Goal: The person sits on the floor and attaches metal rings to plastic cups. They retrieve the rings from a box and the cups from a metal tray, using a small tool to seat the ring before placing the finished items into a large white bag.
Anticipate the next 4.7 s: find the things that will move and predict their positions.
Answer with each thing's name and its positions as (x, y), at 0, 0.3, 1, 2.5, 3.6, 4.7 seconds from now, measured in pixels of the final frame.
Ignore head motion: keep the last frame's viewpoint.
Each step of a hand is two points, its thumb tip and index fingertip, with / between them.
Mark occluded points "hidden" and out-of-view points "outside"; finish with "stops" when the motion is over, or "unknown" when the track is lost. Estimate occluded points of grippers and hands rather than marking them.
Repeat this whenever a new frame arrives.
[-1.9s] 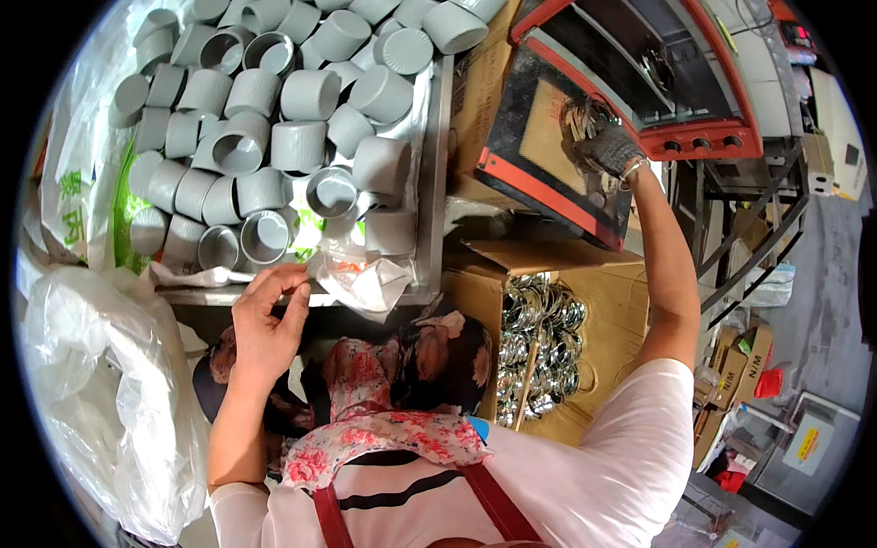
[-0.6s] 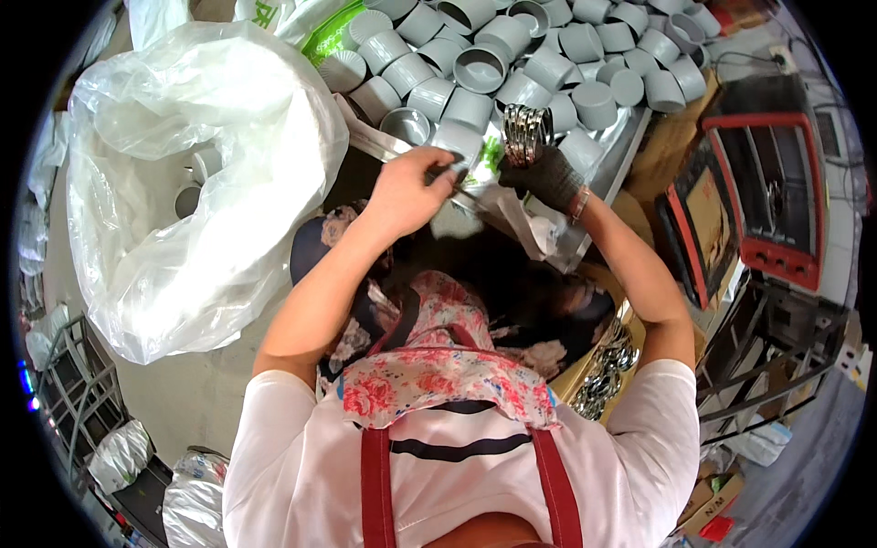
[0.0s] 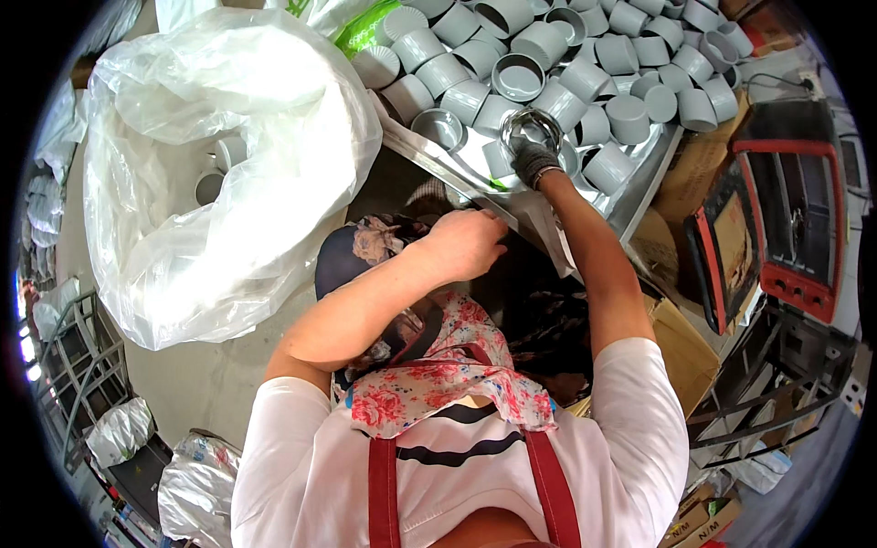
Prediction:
bunch of shiny metal rings: (530, 133) (515, 121) (537, 227) (480, 329) (594, 211) (553, 326)
gray plastic cup: (500, 160) (501, 160) (471, 305) (432, 383) (327, 338) hidden
gray plastic cup: (608, 167) (608, 167) (608, 167) (608, 167) hidden (457, 339)
left hand: (498, 250)/(496, 233) (501, 238)/(502, 220) (498, 287)/(509, 214) (408, 365)/(412, 361) (220, 356)/(205, 324) (474, 403)/(466, 381)
right hand: (512, 163)/(516, 149) (503, 150)/(508, 140) (516, 277)/(508, 260) (467, 381)/(459, 360) (561, 259)/(556, 243) (533, 365)/(523, 348)

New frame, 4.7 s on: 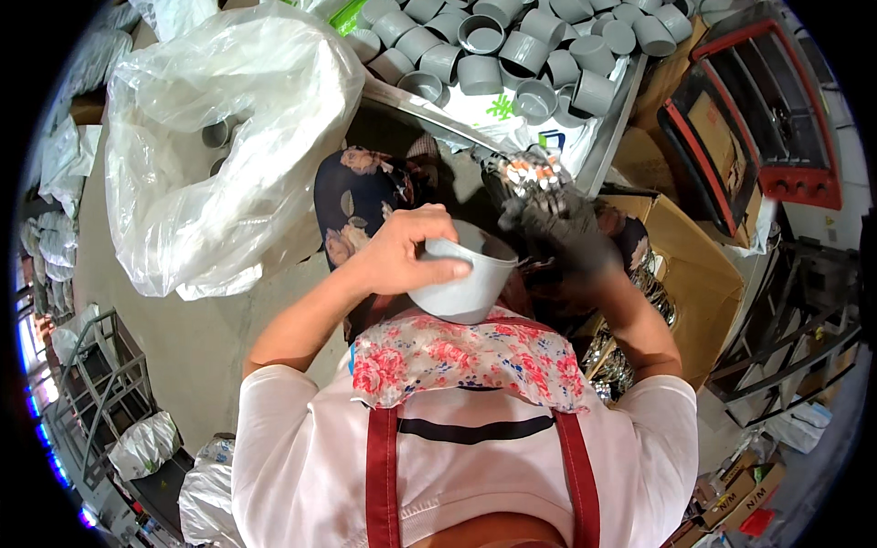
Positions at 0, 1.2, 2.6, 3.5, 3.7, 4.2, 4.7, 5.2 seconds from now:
bunch of shiny metal rings: (530, 181) (492, 223) (484, 225) (464, 232) (536, 115) (558, 117) (504, 162) (500, 207)
gray plastic cup: (462, 273) (444, 278) (441, 285) (448, 315) (367, 248) hidden hidden hidden
gray plastic cup: (534, 100) (534, 100) (534, 100) (534, 100) (533, 102) (530, 107) (448, 253) (433, 294)
left hand: (465, 272)/(454, 250) (439, 266)/(430, 247) (425, 287)/(427, 269) (425, 261)/(429, 261) (298, 216)/(292, 181) (284, 172)/(271, 148) (459, 219)/(459, 135) (423, 286)/(426, 259)
right hand: (519, 223)/(509, 214) (471, 263)/(477, 254) (481, 273)/(466, 267) (460, 266)/(455, 248) (502, 166)/(501, 149) (528, 119)/(536, 121) (484, 211)/(479, 207) (468, 265)/(460, 255)

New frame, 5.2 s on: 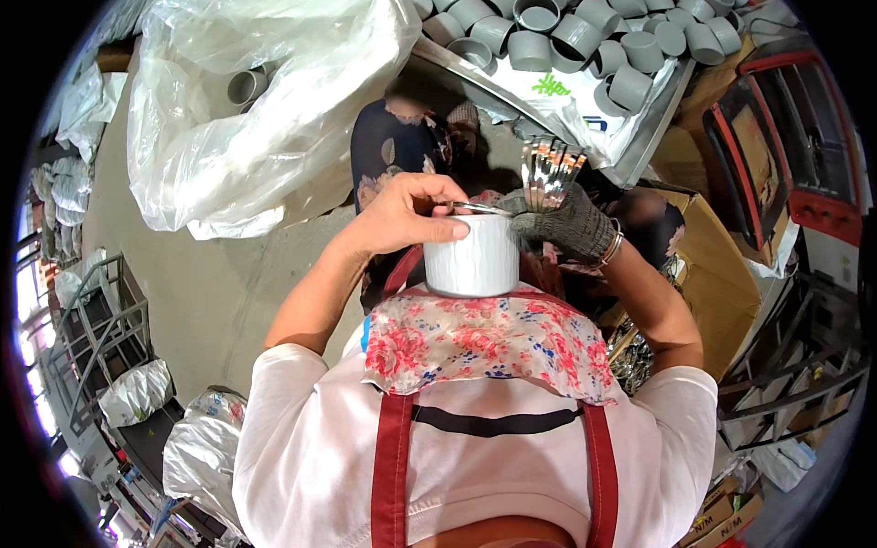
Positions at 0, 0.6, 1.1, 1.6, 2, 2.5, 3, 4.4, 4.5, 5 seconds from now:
bunch of shiny metal rings: (551, 171) (529, 174) (562, 181) (504, 170) (520, 43) (551, 38) (539, 152) (551, 180) (544, 184) (485, 150)
gray plastic cup: (471, 251) (462, 250) (468, 235) (464, 255) (253, 23) hidden hidden hidden hidden hidden
gray plastic cup: (470, 55) (470, 55) (470, 55) (470, 55) (470, 55) (514, 53) (477, 231) (468, 239) (469, 236) (454, 239)
left hand: (463, 239)/(468, 213) (438, 235)/(443, 221) (432, 210)/(458, 196) (443, 197)/(449, 198) (182, 137)/(184, 115) (412, 96)/(410, 67) (501, 220)/(509, 134) (432, 202)/(458, 203) (432, 198)/(455, 199) (430, 189)/(426, 194)
right hand: (511, 226)/(502, 215) (504, 232)/(496, 214) (517, 227)/(515, 206) (498, 209)/(476, 189) (504, 70)/(507, 65) (526, 67)/(527, 61) (524, 209)/(513, 199) (513, 222)/(506, 206) (513, 218)/(503, 198) (481, 204)/(459, 196)

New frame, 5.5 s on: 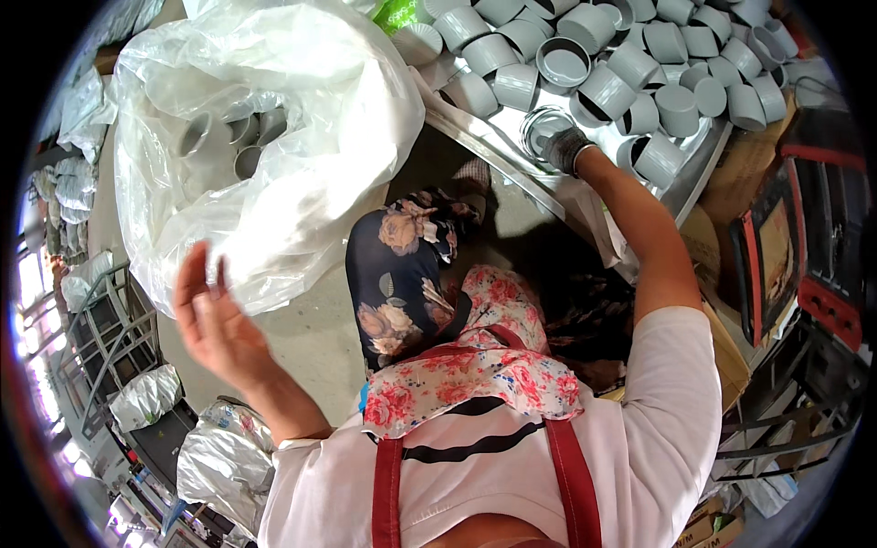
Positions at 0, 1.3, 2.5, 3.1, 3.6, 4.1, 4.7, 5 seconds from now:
bunch of shiny metal rings: (548, 134) (530, 306) (572, 140) (483, 76) (543, 259) (531, 317) (536, 322) (540, 331)
gray plastic cup: (544, 130) (462, 376) (261, 297) hidden hidden hidden hidden hidden
gray plastic cup: (469, 95) (469, 95) (469, 95) (459, 92) (478, 357) (462, 386) stops
left hand: (195, 296)/(184, 256) (452, 370)/(449, 357) (213, 348)/(203, 298) (362, 263)/(361, 232) (494, 354)/(517, 271) (448, 380)/(456, 360) (440, 358)/(450, 339) (442, 363)/(448, 354)
right hand: (541, 139)/(540, 135) (507, 353)/(486, 349) (513, 188)/(505, 164) (484, 106)/(483, 97) (517, 313)/(518, 302) (503, 364)/(492, 345) (508, 372)/(510, 357) (509, 377)/(507, 360)

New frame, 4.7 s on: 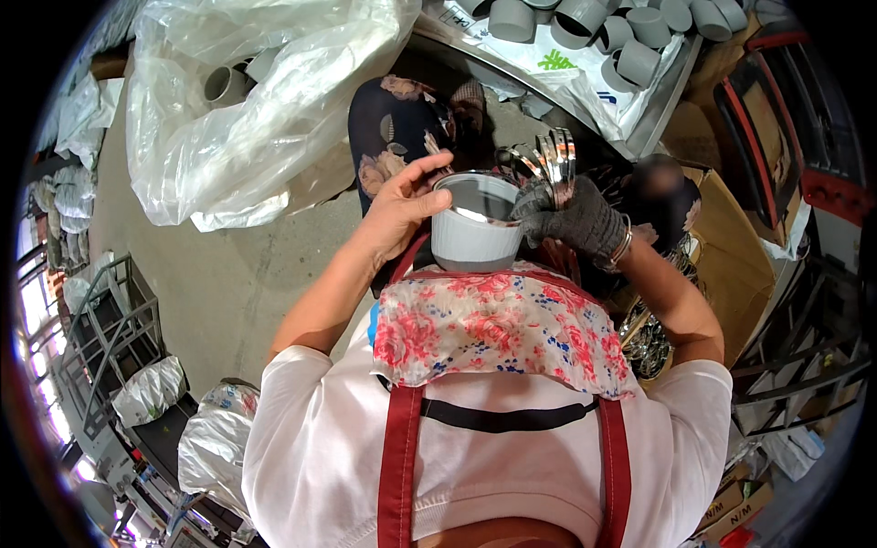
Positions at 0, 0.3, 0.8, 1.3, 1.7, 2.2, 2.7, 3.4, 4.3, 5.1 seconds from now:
bunch of shiny metal rings: (545, 164) (552, 168) (564, 173) (515, 133) outside (550, 10) (531, 122) (546, 159) (560, 157) (617, 42)
gray plastic cup: (477, 221) (479, 218) (488, 215) (484, 212) outside hidden hidden hidden hidden hidden
gray plastic cup: (511, 21) (511, 21) (511, 21) (511, 21) (506, 17) (505, 34) (493, 210) (482, 235) (491, 229) (268, 10)
gray plastic cup: (637, 63) (637, 63) (637, 63) (637, 63) (637, 63) (637, 63) (637, 63) (637, 63) (637, 63) (625, 35)
left hand: (448, 194)/(457, 177) (450, 200)/(456, 191) (449, 169)/(460, 158) (456, 165)/(451, 154) (245, 83)/(231, 61) (442, 51)/(442, 29) (507, 190)/(495, 118) (468, 226)/(472, 208) (461, 175)/(481, 177) (217, 103)/(218, 85)
right hand: (525, 224)/(525, 215) (527, 223)/(522, 213) (523, 199)/(519, 182) (503, 169)/(491, 159) (498, 11)/(508, 3) (519, 39)/(524, 36) (521, 176)/(512, 167) (523, 219)/(507, 193) (525, 200)/(514, 178) (612, 52)/(607, 52)

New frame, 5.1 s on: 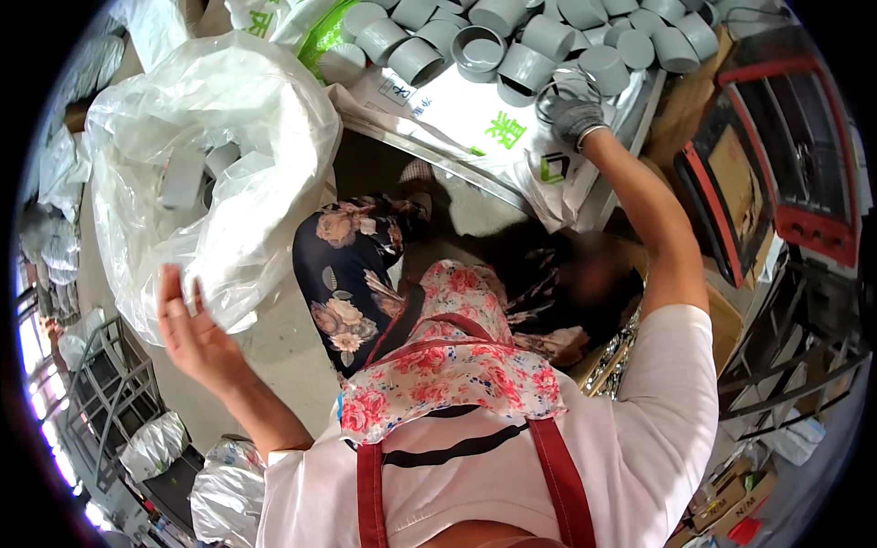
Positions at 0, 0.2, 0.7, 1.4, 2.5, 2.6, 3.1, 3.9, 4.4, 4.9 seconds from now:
bunch of shiny metal rings: (567, 96) (595, 98) (494, 291) (480, 286) (521, 174) (581, 121) (599, 127) (472, 284) (474, 297) (450, 316)
gray plastic cup: (575, 90) (576, 85) (441, 384) (417, 373) (322, 335) (190, 249) hidden hidden hidden hidden
gray plastic cup: (572, 126) (572, 126) (572, 126) (572, 126) (572, 126) (573, 126) (578, 124) (424, 361) (419, 354) (420, 384)
left hand: (170, 304)/(164, 272) (298, 250)/(295, 216) (461, 357)/(458, 286) (392, 341)/(397, 331) (257, 327)/(252, 305) (161, 332)/(148, 301) (288, 235)/(284, 206) (413, 356)/(417, 338) (389, 340)/(393, 310) (391, 340)/(402, 345)
right hand: (562, 110)/(557, 108) (574, 118)/(570, 115) (480, 350)/(469, 329) (457, 340)/(447, 326) (501, 228)/(485, 202) (542, 155)/(537, 136) (566, 128)/(573, 134) (460, 337)/(454, 319) (455, 348)/(458, 338) (448, 356)/(435, 341)

